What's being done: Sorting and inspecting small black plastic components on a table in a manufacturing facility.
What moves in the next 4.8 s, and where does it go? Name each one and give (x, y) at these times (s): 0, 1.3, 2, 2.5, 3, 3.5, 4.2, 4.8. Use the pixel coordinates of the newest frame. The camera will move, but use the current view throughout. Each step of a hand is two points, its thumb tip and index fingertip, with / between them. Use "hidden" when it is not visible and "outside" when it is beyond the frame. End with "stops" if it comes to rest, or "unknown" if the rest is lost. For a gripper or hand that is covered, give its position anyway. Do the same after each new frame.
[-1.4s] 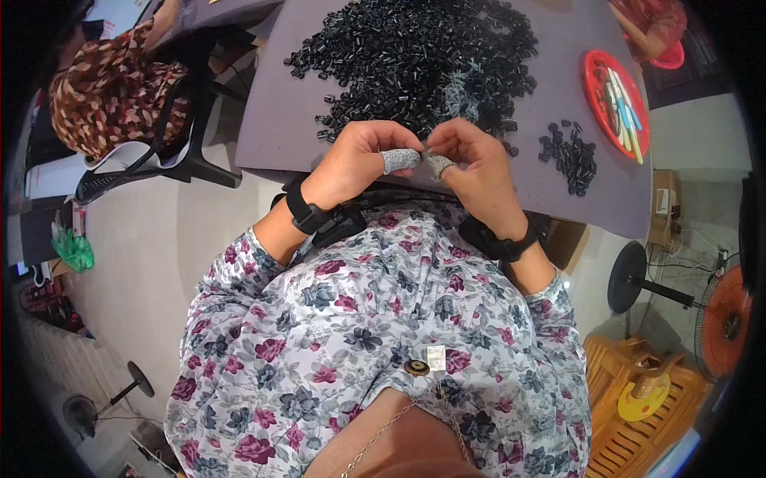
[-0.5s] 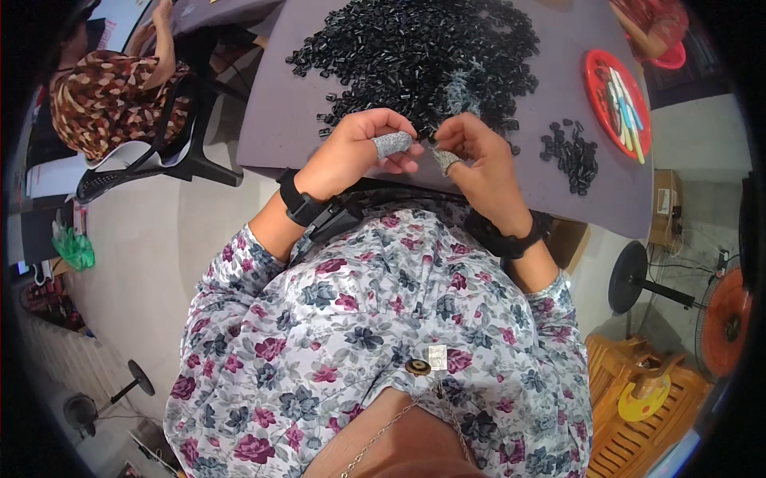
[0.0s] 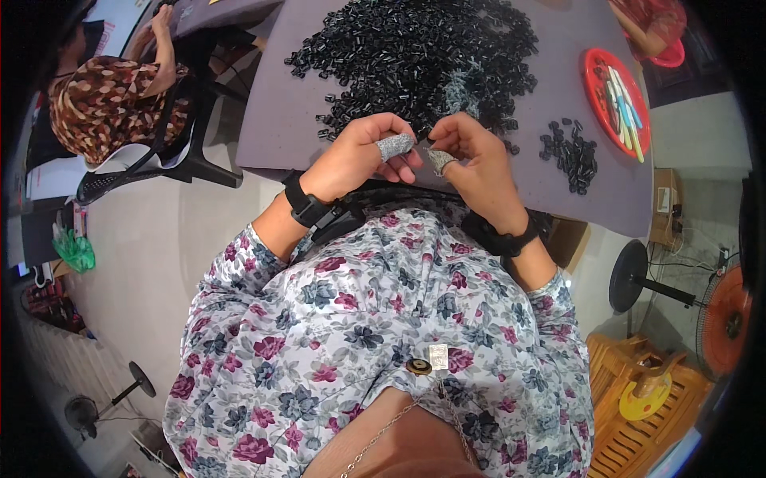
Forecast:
small black plastic buckle: (427, 140) (423, 134) (424, 137) (425, 137) (425, 135) (508, 146) hidden hidden
small black plastic buckle: hidden hidden hidden hidden hidden (481, 145) (482, 145) (435, 136)
right hand: (442, 160)/(435, 137) (440, 155)/(426, 130) (439, 156)/(429, 130) (439, 157)/(426, 132) (440, 157)/(427, 129) (522, 158)/(520, 142) (498, 166)/(491, 144) (442, 140)/(441, 134)

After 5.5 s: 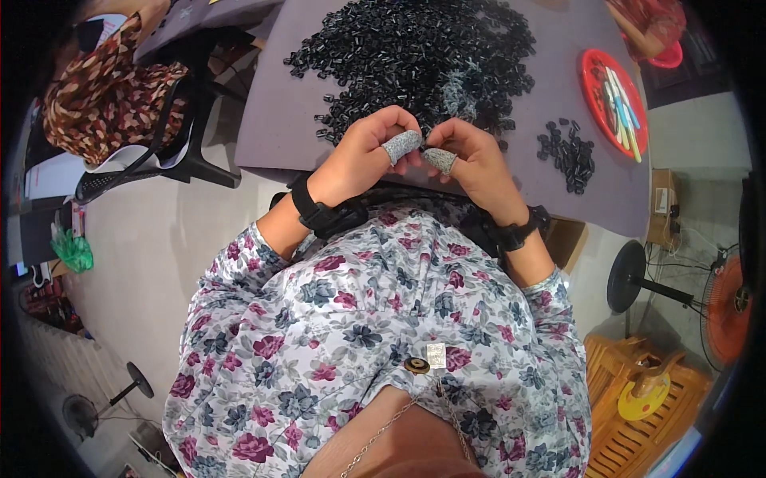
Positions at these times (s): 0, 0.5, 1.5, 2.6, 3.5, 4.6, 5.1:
left hand: (413, 139)/(419, 137) (411, 147)/(419, 143) (414, 167)/(427, 134) (417, 154)/(430, 137) (418, 165)/(432, 130) (425, 177)/(442, 144) (417, 161)/(438, 124)
right hand: (439, 155)/(428, 143) (434, 155)/(431, 149) (423, 181)/(405, 165) (424, 176)/(417, 150) (434, 178)/(430, 155) (425, 191)/(436, 177) (434, 170)/(436, 154)

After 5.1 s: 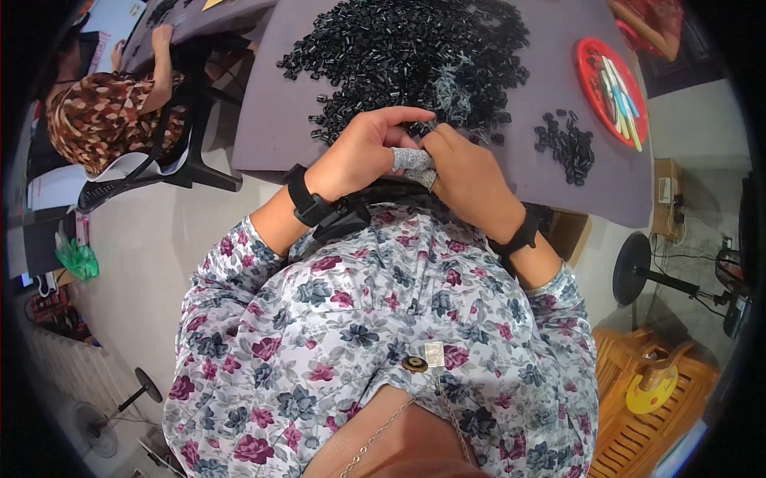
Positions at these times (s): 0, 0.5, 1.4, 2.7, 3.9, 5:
left hand: (412, 157)/(432, 118) (424, 167)/(441, 130) (392, 137)/(413, 122) (364, 128)/(389, 110) (377, 135)/(398, 120) (397, 136)/(420, 127)
right hand: (430, 165)/(431, 149) (436, 178)/(441, 167) (482, 151)/(483, 136) (462, 158)/(457, 147) stops

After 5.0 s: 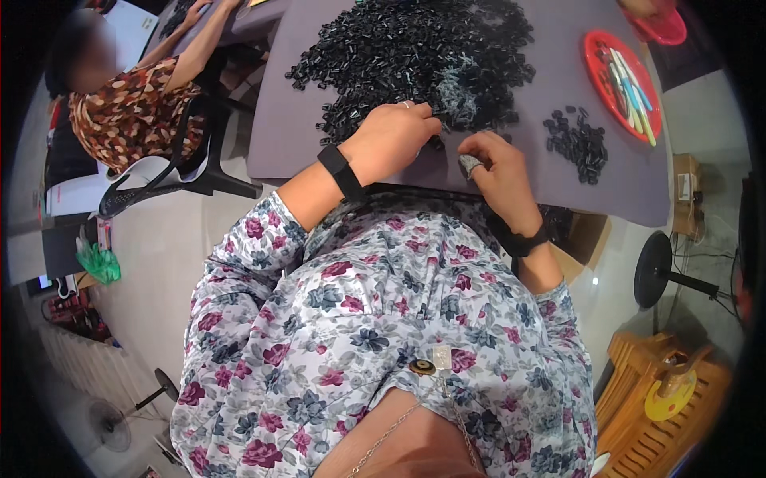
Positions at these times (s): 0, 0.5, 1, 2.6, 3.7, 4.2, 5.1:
thin grey plastic pin: hidden hidden hidden (432, 143) (413, 144) (430, 150) hidden
left hand: (408, 140)/(430, 129) (382, 142)/(404, 131) (388, 147)/(401, 135) (414, 145)/(433, 138) (395, 145)/(406, 140) (413, 150)/(425, 147) (409, 151)/(427, 146)
right hand: (469, 160)/(464, 149) (464, 157)/(459, 146) (470, 160)/(464, 148) (445, 152)/(434, 129) (459, 156)/(454, 141) (450, 160)/(436, 143) (443, 159)/(435, 148)

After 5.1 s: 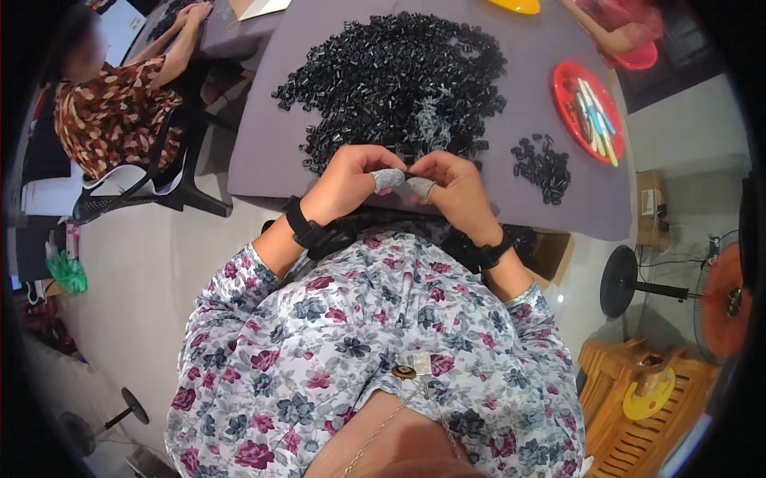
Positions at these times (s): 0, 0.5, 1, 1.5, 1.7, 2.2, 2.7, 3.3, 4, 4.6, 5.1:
small black plastic buckle: (408, 174) (405, 171) hidden hidden hidden hidden (475, 165) hidden hidden hidden hidden
left hand: (385, 177)/(403, 173) (395, 178)/(408, 162) (399, 183)/(413, 165) (394, 192)/(413, 170) (387, 193)/(417, 169) (395, 201)/(425, 178) (360, 163)/(366, 135) (318, 163)/(333, 126) (335, 147)/(350, 109) (338, 178)/(359, 158) (336, 172)/(358, 146)
right hand: (417, 185)/(410, 174) (421, 187)/(409, 172) (414, 198)/(401, 179) (408, 204)/(409, 183) (394, 207)/(406, 189) (404, 216)/(406, 203) (466, 174)/(478, 175) (528, 173)/(541, 166) (478, 170)/(477, 152) (426, 169)/(411, 156) (441, 176)/(430, 153)

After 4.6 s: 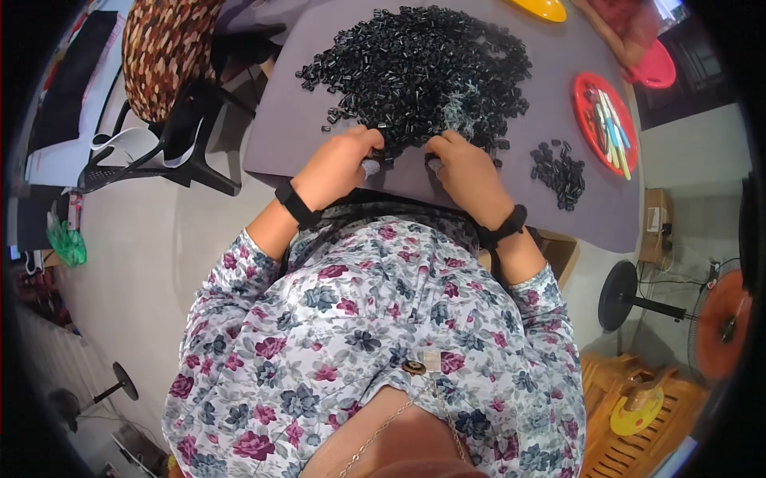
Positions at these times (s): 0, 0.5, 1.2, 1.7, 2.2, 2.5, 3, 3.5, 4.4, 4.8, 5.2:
left hand: (356, 164)/(379, 146) (355, 158)/(380, 134) (416, 168)/(425, 159) (388, 169)/(413, 155) (380, 165)/(401, 154) (380, 165)/(400, 150) (380, 166)/(400, 153) (383, 165)/(400, 153) (379, 168)/(400, 156) (387, 173)/(404, 160) (416, 170)/(424, 166)
right hand: (445, 164)/(432, 149) (460, 171)/(451, 148) (469, 172)/(452, 148) (471, 176)/(458, 156) (461, 171)/(457, 159) (464, 171)/(463, 160) (465, 175)/(460, 161) (475, 176)/(466, 159) (473, 175)/(469, 161) (472, 178)/(467, 161) (440, 173)/(434, 159)

